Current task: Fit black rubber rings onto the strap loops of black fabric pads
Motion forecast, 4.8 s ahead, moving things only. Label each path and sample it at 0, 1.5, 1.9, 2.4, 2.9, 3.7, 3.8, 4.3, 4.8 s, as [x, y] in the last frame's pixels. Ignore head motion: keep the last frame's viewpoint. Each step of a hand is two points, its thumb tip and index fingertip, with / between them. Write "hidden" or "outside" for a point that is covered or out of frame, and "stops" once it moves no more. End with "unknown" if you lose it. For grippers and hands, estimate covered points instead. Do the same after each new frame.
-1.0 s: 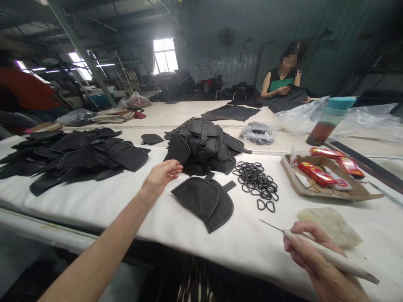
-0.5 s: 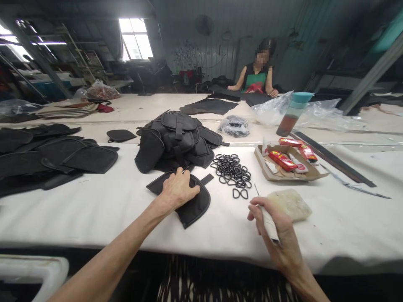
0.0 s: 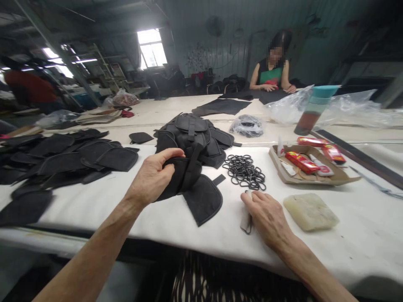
white-handled awl tool: [246, 216] [240, 203] [225, 218] [243, 202] [249, 206] [240, 249] [239, 244] [241, 239] [240, 235]
black fabric pad with strap: [179, 174] [212, 230] [214, 236] [223, 231] [223, 216] [218, 213] stops
black rubber ring: [247, 194] [227, 189] [216, 195] [220, 199] [222, 198] hidden hidden hidden hidden
left hand: [174, 166]/[185, 154] [216, 201]/[222, 208] [219, 201]/[224, 191] [223, 201]/[225, 196] [218, 200]/[233, 224] [229, 214]/[235, 224] [226, 212]/[232, 220] [230, 222]/[238, 233] [228, 217]/[236, 233]
right hand: [253, 203]/[246, 206] [237, 191]/[233, 193] [224, 203]/[218, 206] [228, 196]/[234, 196] [230, 195]/[235, 195] [234, 227]/[234, 226] [233, 224]/[235, 224] [234, 224]/[238, 227] [233, 221]/[237, 223]

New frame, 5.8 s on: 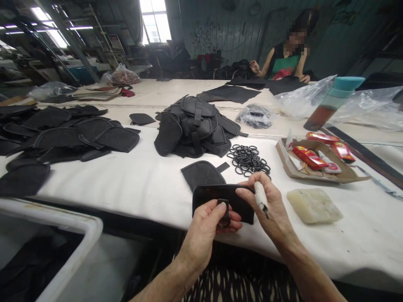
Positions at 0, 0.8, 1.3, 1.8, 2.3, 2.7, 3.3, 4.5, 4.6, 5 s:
white-handled awl tool: [261, 196] [256, 194] [332, 242] outside [389, 224] outside [289, 214] [310, 240] [311, 240] [329, 253]
black fabric pad with strap: [223, 200] [224, 198] [224, 197] [226, 189] [224, 187] [227, 189] [227, 194] stops
black rubber ring: [224, 221] [222, 220] [221, 217] [225, 209] [224, 206] [227, 208] [227, 212] [220, 211] stops
left hand: [228, 201]/[235, 210] [227, 198]/[232, 208] [227, 198]/[230, 206] [226, 197]/[231, 198] [225, 196]/[231, 197] [229, 196]/[234, 198] [230, 200]/[236, 203] [224, 194]/[230, 204] stops
right hand: [240, 189]/[250, 190] [236, 186]/[245, 184] [319, 232]/[287, 214] [370, 209]/[373, 231] [349, 201]/[353, 221] [374, 211]/[373, 227] [267, 198]/[266, 209] [270, 224]/[274, 227] [273, 225]/[277, 228] [292, 235]/[298, 239]

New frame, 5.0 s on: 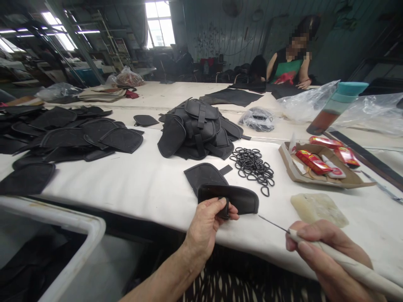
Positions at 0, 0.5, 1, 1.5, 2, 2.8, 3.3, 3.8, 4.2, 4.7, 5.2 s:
white-handled awl tool: [337, 258] [331, 247] [327, 239] [325, 243] [282, 210] [260, 194] [257, 194] [247, 192] [243, 196] [248, 194] [249, 187]
black fabric pad with strap: [228, 198] [189, 171] [158, 152] stops
black fabric pad with strap: [205, 175] [205, 175] [205, 175] [202, 186] [197, 185] [218, 203] [228, 220] [228, 221] [226, 222] [225, 219] [225, 219]
black rubber ring: [224, 215] [189, 185] hidden hidden hidden hidden hidden hidden hidden hidden hidden
black rubber ring: [264, 191] [264, 191] [264, 191] [264, 191] [264, 191] [256, 181] [249, 184] [242, 178] [237, 178] [237, 177] [234, 179]
left hand: [228, 198]/[233, 206] [186, 175]/[195, 174] [209, 154]/[207, 154] [230, 183]/[226, 181] [219, 195]/[225, 197] [223, 178]/[229, 180] [229, 187]/[232, 190] [231, 188]/[233, 190] stops

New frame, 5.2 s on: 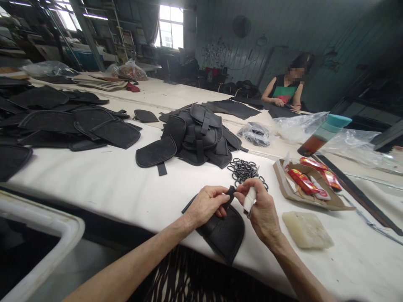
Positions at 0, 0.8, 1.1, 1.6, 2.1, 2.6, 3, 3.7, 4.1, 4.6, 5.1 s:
white-handled awl tool: [249, 200] [247, 205] [243, 209] [245, 214] [246, 210] [247, 201] [247, 214] [243, 238] [239, 239] [240, 237] [241, 252]
black fabric pad with strap: [222, 231] [222, 232] [221, 233] [223, 232] [221, 232] [219, 237] [221, 218] [214, 205] [216, 211] stops
black rubber ring: [234, 190] [235, 188] [233, 189] [232, 192] [224, 199] [224, 200] [223, 202] hidden hidden hidden hidden
left hand: [230, 198]/[235, 200] [228, 197]/[231, 192] [226, 196]/[230, 187] [229, 197]/[231, 186] [225, 200]/[227, 196] [225, 203]/[226, 199] [217, 193]/[227, 222] [224, 209]/[230, 220] [216, 209]/[229, 218] [225, 223]/[228, 231] [222, 217]/[230, 224]
right hand: [239, 193]/[242, 189] [242, 194]/[243, 189] [242, 200]/[238, 196] [240, 202]/[238, 194] [232, 200]/[239, 197] [232, 198]/[241, 193] [234, 206]/[238, 199] [229, 226]/[235, 222] [227, 223]/[233, 222] [228, 223]/[234, 222] [233, 230]/[237, 229]

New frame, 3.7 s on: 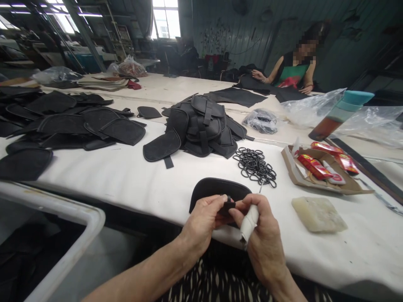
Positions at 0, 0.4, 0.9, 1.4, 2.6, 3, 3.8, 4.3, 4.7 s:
white-handled awl tool: [249, 222] [245, 223] [246, 221] [248, 235] [258, 200] [258, 199] [257, 198] [257, 197] [262, 189]
black fabric pad with strap: [219, 193] [221, 198] [221, 199] [222, 199] [228, 202] [229, 201] [228, 200] [228, 200] [231, 194]
black rubber ring: hidden hidden hidden hidden [225, 224] [225, 223] [224, 221] [224, 220] [228, 215]
left hand: [230, 196]/[236, 206] [221, 196]/[235, 205] [230, 209]/[235, 216] [228, 203]/[236, 210] [231, 200]/[235, 209] [231, 201]/[235, 211] [231, 200]/[235, 210] [231, 200]/[234, 211] [234, 194]/[238, 205]
right hand: [235, 212]/[241, 207] [233, 209]/[239, 207] [234, 209]/[240, 208] [239, 215]/[242, 214] [242, 196]/[249, 195] [243, 196]/[250, 194] [242, 196]/[249, 192] [241, 195]/[249, 191] [245, 191]/[252, 186]

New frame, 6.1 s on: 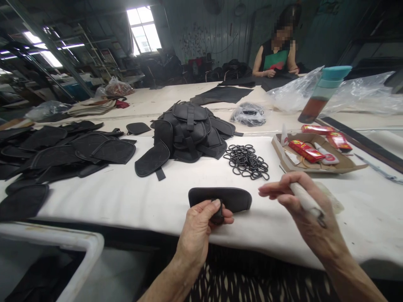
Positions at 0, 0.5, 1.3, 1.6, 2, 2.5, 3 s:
white-handled awl tool: [305, 200] outside [396, 218] outside [331, 223] [272, 208] [261, 207]
black fabric pad with strap: [220, 199] [222, 194] [223, 187] [223, 187] [219, 194] [216, 193] [215, 193]
black rubber ring: [217, 220] [216, 215] [215, 204] [215, 204] [217, 209] stops
left hand: [222, 200]/[225, 208] [222, 198]/[223, 202] [215, 194]/[221, 193] [216, 194]/[221, 193] [216, 197]/[221, 198] stops
right hand: [275, 192]/[281, 187] [380, 221]/[359, 219] [353, 196]/[356, 213] [358, 197]/[359, 214] [305, 209]/[296, 211] [250, 198]/[244, 199] [240, 197]/[236, 201]

